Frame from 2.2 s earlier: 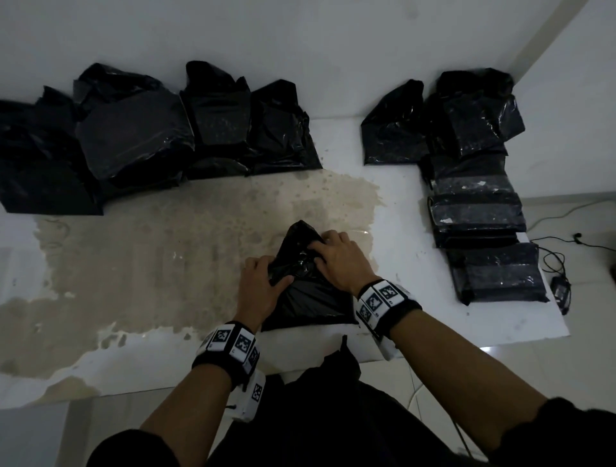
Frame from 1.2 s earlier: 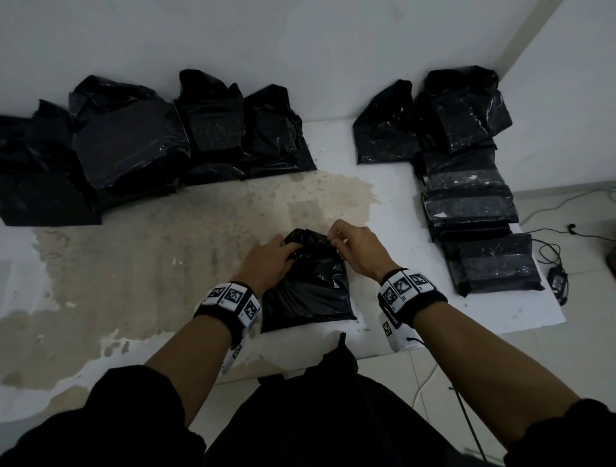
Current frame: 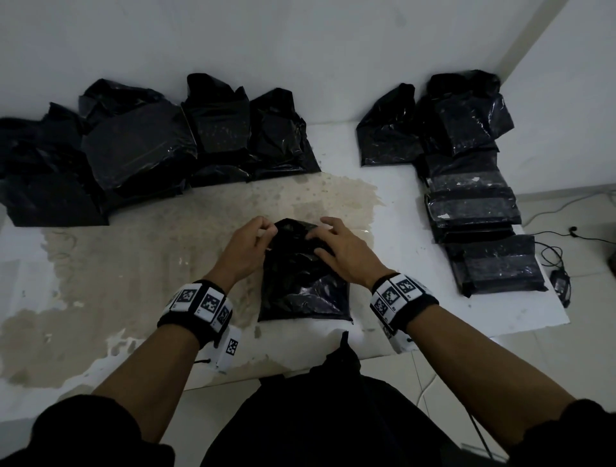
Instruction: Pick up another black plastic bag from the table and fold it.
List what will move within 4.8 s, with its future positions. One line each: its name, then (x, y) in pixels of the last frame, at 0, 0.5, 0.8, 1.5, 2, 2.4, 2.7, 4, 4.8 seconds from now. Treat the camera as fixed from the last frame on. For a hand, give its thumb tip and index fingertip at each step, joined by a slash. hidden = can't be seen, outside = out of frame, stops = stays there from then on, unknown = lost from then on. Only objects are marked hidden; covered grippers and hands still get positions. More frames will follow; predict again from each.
black plastic bag: (304, 273) (305, 275) (306, 273) (306, 273) (309, 279) (303, 289) (304, 291) (301, 271) (305, 269)
left hand: (273, 228)/(272, 238) (281, 243)/(278, 237) (273, 235)/(271, 237) (286, 244)/(283, 246) (282, 244)/(284, 250) (274, 251)/(276, 265) (274, 255)/(276, 265) (252, 220)/(254, 222) (276, 247)/(274, 241)
right hand: (317, 250)/(309, 237) (329, 235)/(322, 233) (338, 241)/(337, 236) (346, 233)/(333, 231) (331, 243)/(324, 243) (330, 234)/(350, 244) (339, 238)/(357, 243) (318, 261)/(320, 255) (337, 214)/(341, 230)

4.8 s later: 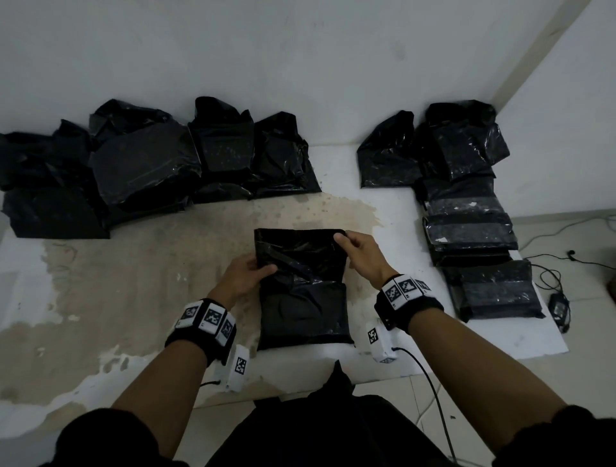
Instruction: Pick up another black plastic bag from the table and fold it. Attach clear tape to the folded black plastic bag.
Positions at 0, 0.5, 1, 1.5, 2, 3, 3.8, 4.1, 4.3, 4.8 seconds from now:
black plastic bag: (303, 289) (301, 291) (303, 284) (304, 306) (302, 299) stops
strip of clear tape: hidden hidden hidden hidden hidden hidden (331, 251) (332, 251) (337, 255) (373, 257)
left hand: (274, 266)/(272, 260) (262, 280)/(261, 277) (261, 247)/(264, 254) (262, 271)/(263, 282) (258, 292)/(263, 274) (275, 307)/(260, 284) (299, 311)/(291, 287) stops
right hand: (336, 235)/(339, 250) (347, 272)/(349, 273) (341, 241)/(344, 244) (336, 268)/(344, 271) (347, 291)/(335, 276) (331, 302)/(334, 278) (365, 253)/(368, 251) (367, 252)/(370, 254) (372, 259)/(375, 259) (391, 244)/(397, 247)

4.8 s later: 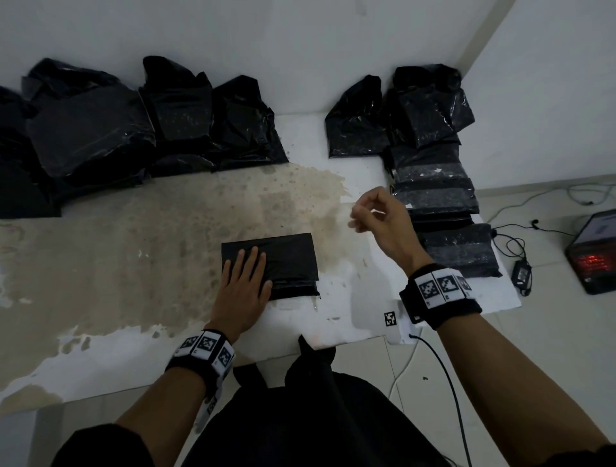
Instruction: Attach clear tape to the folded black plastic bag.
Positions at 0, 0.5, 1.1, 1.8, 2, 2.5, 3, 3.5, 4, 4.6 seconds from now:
strip of clear tape: (337, 223) (287, 209) (277, 255) (280, 260) (282, 259) (285, 244) (289, 238) (271, 271) (273, 278) (273, 279)
left hand: (268, 281)/(261, 258) (296, 219)/(293, 202) (245, 266)/(249, 267) (255, 244)/(251, 278) (266, 263)/(255, 269) (243, 237)/(258, 268) (264, 247)/(272, 249) (231, 277)/(236, 273) (234, 277)/(235, 276) (237, 282)/(234, 277)
right hand: (354, 209)/(360, 211) (306, 184)/(313, 180) (307, 242)/(308, 245) (297, 245)/(299, 253) (291, 240)/(295, 249) (291, 224)/(289, 231) (309, 217)/(305, 221) (306, 266)/(306, 271) (310, 273)/(310, 279) (307, 275)/(312, 277)

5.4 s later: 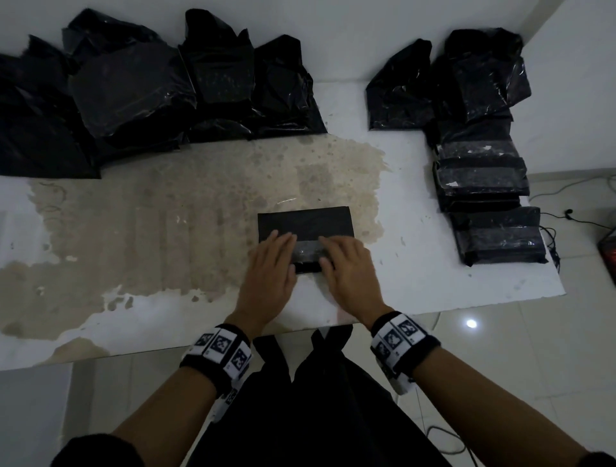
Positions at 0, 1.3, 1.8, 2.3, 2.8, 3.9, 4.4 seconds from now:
black plastic bag: (306, 238) (306, 240) (306, 241) (304, 242) (307, 231) (419, 194) (516, 224)
strip of clear tape: (307, 251) (306, 250) (307, 252) (305, 252) (311, 241) (421, 208) (518, 237)
left hand: (291, 264)/(290, 239) (300, 253)/(282, 228) (270, 258)/(254, 234) (249, 249)/(249, 244) (261, 227)/(261, 230) (370, 180)/(378, 193) (383, 244)/(378, 238)
right hand: (324, 256)/(324, 241) (309, 255)/(323, 241) (353, 256)/(346, 244) (349, 250)/(344, 243) (354, 236)/(349, 242) (450, 206)/(445, 204) (553, 234)/(557, 238)

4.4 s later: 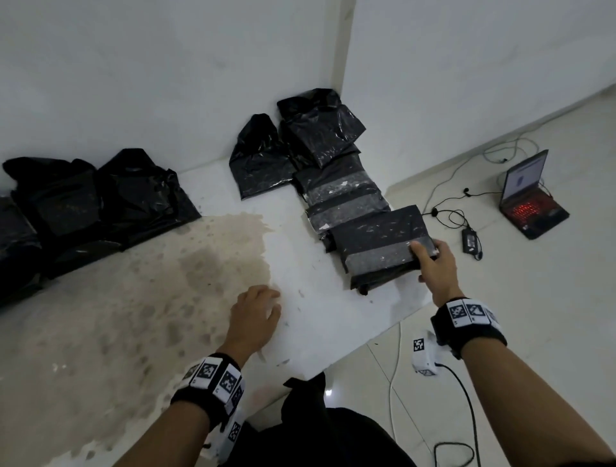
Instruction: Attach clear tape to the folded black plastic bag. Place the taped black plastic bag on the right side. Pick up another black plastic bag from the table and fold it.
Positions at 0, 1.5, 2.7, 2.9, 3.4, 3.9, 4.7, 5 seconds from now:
black plastic bag: (383, 245) (365, 226) (340, 254) stops
strip of clear tape: (387, 257) (370, 228) (339, 267) stops
black plastic bag: (260, 160) (249, 153) (157, 331) (154, 331) (158, 329) (153, 327) (139, 340) (139, 335)
left hand: (277, 307)/(277, 299) (243, 165)/(230, 176) (143, 355)/(109, 345) (148, 355)/(119, 337) (152, 356)/(122, 338) (142, 340)/(122, 310) (94, 313)/(88, 314) (86, 313)/(106, 302)
right hand: (413, 243)/(422, 242) (359, 256)/(378, 240) (234, 299)/(233, 280) (177, 314)/(168, 287) (174, 283)/(177, 276) (169, 290)/(162, 283) (171, 288)/(179, 283) (179, 276)/(171, 275)

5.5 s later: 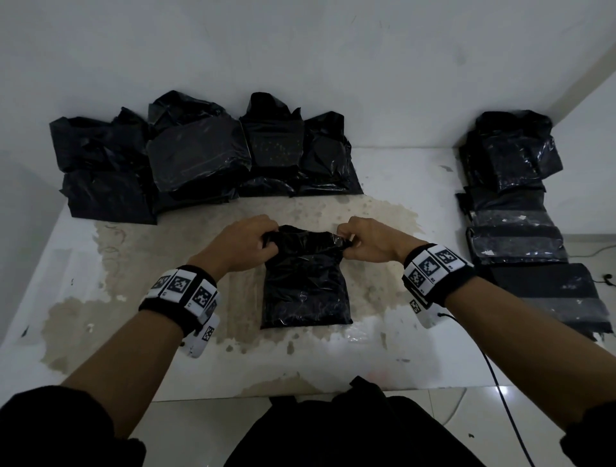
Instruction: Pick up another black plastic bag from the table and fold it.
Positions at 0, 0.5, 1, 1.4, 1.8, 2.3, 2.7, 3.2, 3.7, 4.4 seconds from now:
black plastic bag: (306, 278) (305, 286) (306, 274) (306, 269) (307, 270) (306, 270) (304, 266) (313, 269) (318, 263) (316, 259)
left hand: (276, 245)/(273, 244) (272, 242)/(258, 248) (270, 232)/(263, 220) (267, 229)/(271, 229) (271, 224)/(275, 227) (269, 222)/(273, 225) (272, 208)/(276, 210) (301, 268)/(293, 250) (294, 251)/(294, 244) (276, 222)/(282, 226)
right hand: (343, 254)/(346, 247) (332, 251)/(348, 252) (342, 238)/(353, 224) (345, 226)/(343, 222) (342, 245)/(353, 236) (336, 244)/(349, 236) (332, 244)/(339, 238) (349, 234)/(370, 224) (339, 247)/(341, 245) (353, 224)/(352, 233)

